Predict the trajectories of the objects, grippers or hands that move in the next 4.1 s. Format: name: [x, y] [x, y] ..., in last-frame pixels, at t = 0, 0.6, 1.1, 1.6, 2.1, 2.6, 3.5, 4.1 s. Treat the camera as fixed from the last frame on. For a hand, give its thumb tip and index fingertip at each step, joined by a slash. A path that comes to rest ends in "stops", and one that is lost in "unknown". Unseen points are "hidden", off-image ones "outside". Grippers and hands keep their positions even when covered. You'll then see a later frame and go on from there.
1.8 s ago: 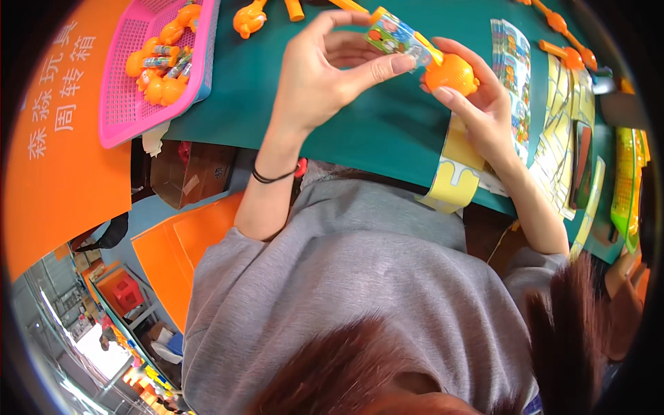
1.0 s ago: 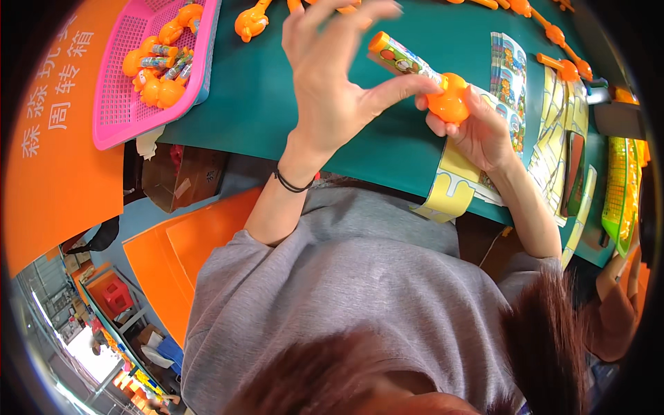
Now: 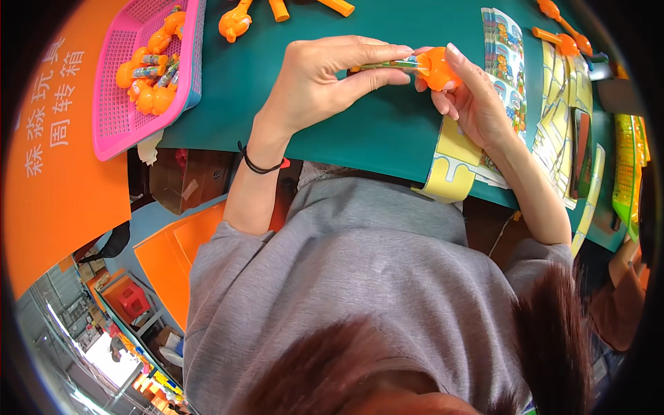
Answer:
orange cat-head plastic toy: [423, 67] [415, 68] [121, 46] hidden hidden hidden hidden hidden
colorful cartoon sticker: [394, 65] [392, 67] [127, 52] hidden hidden hidden hidden hidden
empty yellow sticker backing strip: [453, 159] [453, 159] [453, 159] [467, 141] [565, 127] [558, 132] hidden hidden
strip of cartoon stickers: [505, 75] [505, 75] [505, 75] [505, 75] [505, 75] [505, 75] [425, 66] [401, 80]
left hand: [391, 77]/[405, 54] [402, 65]/[406, 56] [130, 55]/[130, 45] [428, 98]/[420, 76] [570, 77]/[565, 68] [572, 67]/[564, 49] [393, 124]/[380, 102] [407, 139]/[421, 141]
right hand: [453, 44]/[413, 54] [441, 47]/[412, 57] [427, 73]/[407, 54] [457, 85]/[466, 71] [567, 163]/[594, 151] [573, 161]/[592, 156] [455, 137]/[442, 118] [430, 146]/[425, 127]

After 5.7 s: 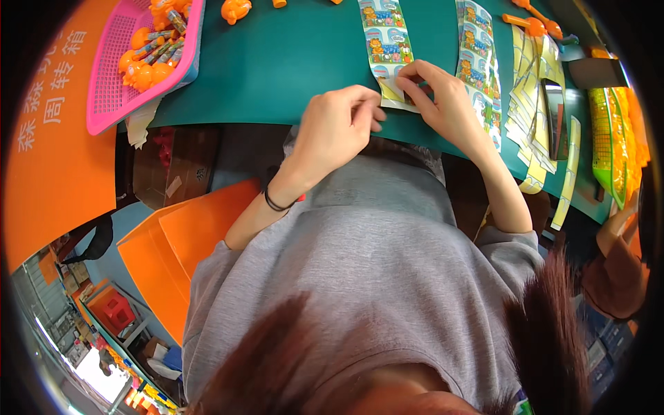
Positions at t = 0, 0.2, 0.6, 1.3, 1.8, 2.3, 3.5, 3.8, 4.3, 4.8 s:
colorful cartoon sticker: [390, 76] [387, 74] [472, 37] [356, 10] outside outside outside outside outside outside
orange cat-head plastic toy: hidden hidden hidden outside [428, 5] [433, 17] [436, 22] [433, 4] [423, 38] outside
left hand: [374, 100]/[376, 96] [384, 109]/[384, 100] [394, 111]/[399, 100] [335, 23]/[333, 18] [402, 31]/outside [399, 35]/[368, 7] [407, 42]/outside [402, 29]/outside [420, 51]/outside [411, 47]/outside
right hand: [401, 84]/[402, 76] [397, 83]/[398, 77] [485, 44]/[485, 36] outside outside [459, 8]/outside [464, 14]/[442, 9] [454, 6]/outside [416, 57]/[412, 23] [453, 5]/[411, 7]

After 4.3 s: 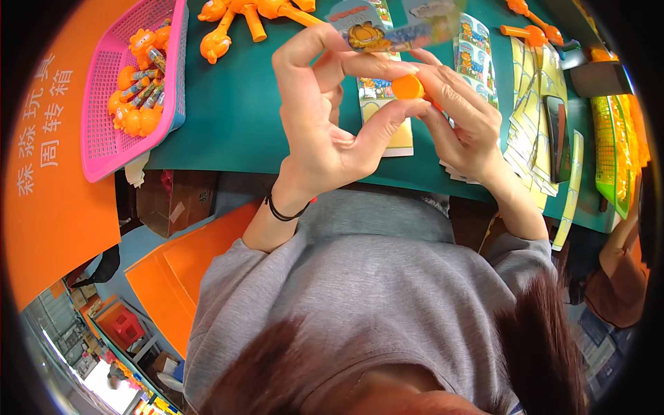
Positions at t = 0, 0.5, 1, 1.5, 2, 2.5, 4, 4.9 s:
colorful cartoon sticker: [396, 25] [324, 30] [393, 64] [426, 109] [424, 103] [422, 102] [400, 108] [356, 59]
orange cat-head plastic toy: [413, 88] [403, 35] [438, 48] [431, 71] [425, 75] [423, 74] [407, 76] [386, 65]
left hand: [410, 101]/[341, 22] [401, 90]/[318, 35] [366, 97]/[344, 66] [404, 104]/[400, 96] [398, 94]/[399, 87] [389, 90]/[391, 83] [415, 123]/[374, 38] [350, 69]/[342, 68]
right hand: [407, 102]/[401, 65] [447, 30]/[402, 33] [459, 29]/[428, 16] [501, 61]/[439, 1] [486, 55]/[428, 5] [450, 35]/[422, 9] [421, 48]/[414, 27] [412, 82]/[415, 43]

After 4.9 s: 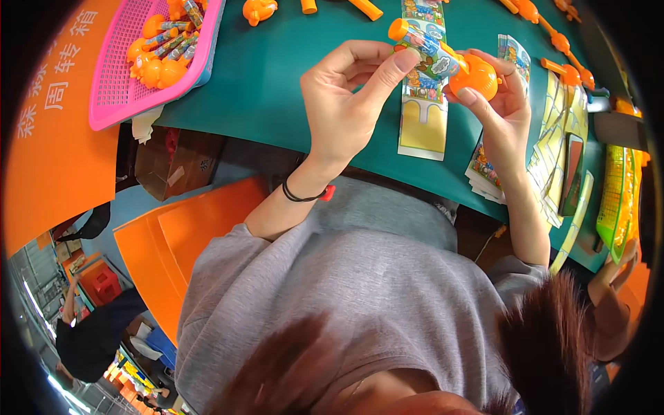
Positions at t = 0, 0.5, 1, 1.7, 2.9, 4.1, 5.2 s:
colorful cartoon sticker: [427, 54] [430, 59] [406, 50] [416, 83] [149, 49] hidden hidden
orange cat-head plastic toy: [454, 68] [450, 83] [436, 80] [450, 94] [150, 37] hidden hidden
left hand: [411, 61]/[400, 59] [400, 53]/[382, 33] [415, 50]/[394, 12] [402, 90]/[415, 66] [199, 26]/[196, 21] [406, 140]/[404, 111] [413, 117]/[418, 118]
right hand: [461, 91]/[470, 54] [473, 83]/[444, 77] [462, 96]/[439, 61] [487, 80]/[448, 78] [409, 157]/[402, 86] [424, 50]/outside [456, 69]/[461, 40]

